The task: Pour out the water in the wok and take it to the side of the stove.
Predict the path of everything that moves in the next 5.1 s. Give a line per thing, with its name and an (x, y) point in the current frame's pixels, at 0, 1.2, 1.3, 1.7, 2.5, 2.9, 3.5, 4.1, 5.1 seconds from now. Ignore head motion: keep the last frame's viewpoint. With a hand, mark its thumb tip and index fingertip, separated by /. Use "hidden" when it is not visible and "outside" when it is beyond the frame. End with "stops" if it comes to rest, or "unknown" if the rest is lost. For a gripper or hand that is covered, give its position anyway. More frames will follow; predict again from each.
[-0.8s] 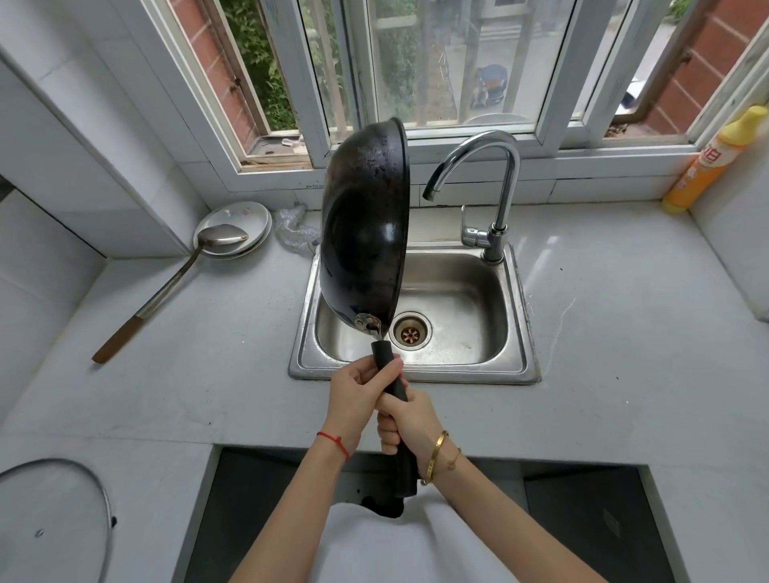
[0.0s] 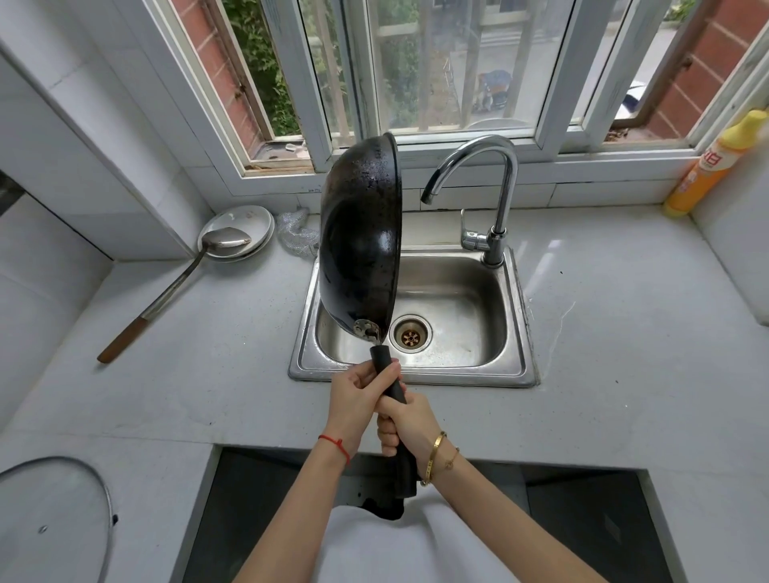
black wok with long handle: (362, 238) (299, 298) (298, 307) (315, 364) (478, 437) outside outside hidden hidden
left hand: (398, 366)/(399, 370) (360, 434)/(369, 420) (356, 451)/(365, 437) (356, 535)/(368, 511) outside outside outside outside unknown
right hand: (372, 408)/(384, 411) (347, 465)/(348, 481) (343, 479)/(341, 499) (336, 567)/outside outside outside outside outside unknown

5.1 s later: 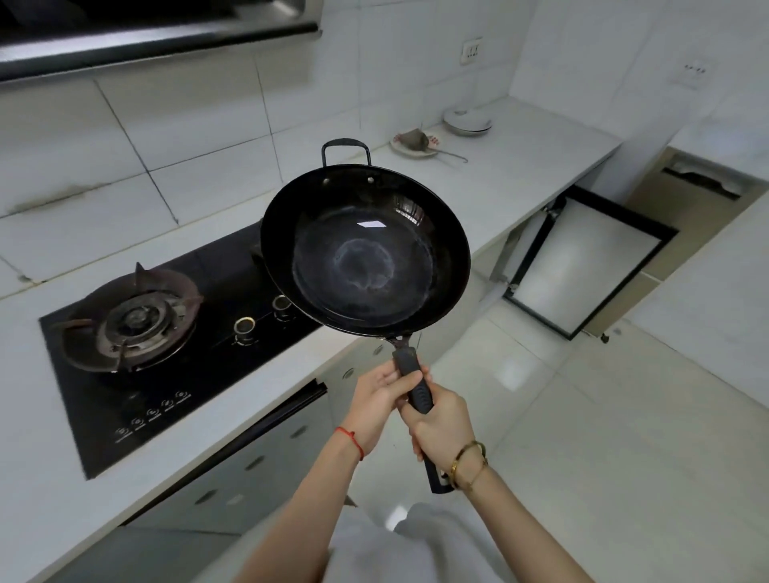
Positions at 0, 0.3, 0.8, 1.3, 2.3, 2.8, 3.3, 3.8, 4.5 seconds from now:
black wok with long handle: (365, 251) (413, 219) (427, 160) (412, 141) (407, 149) stops
left hand: (421, 378)/(428, 369) (458, 326)/(462, 320) (468, 236)/(471, 231) (453, 204)/(450, 201) (452, 197)/(447, 196) (451, 202)/(446, 201) (449, 203)/(447, 201) (447, 201)/(445, 202) (443, 203)/(440, 207)
right hand: (406, 401)/(408, 411) (444, 345)/(449, 350) (460, 250)/(463, 251) (449, 215)/(451, 218) (450, 207)/(452, 209) (448, 211)/(449, 215) (448, 209)/(451, 214) (446, 209)/(448, 219) (447, 206)/(452, 212)

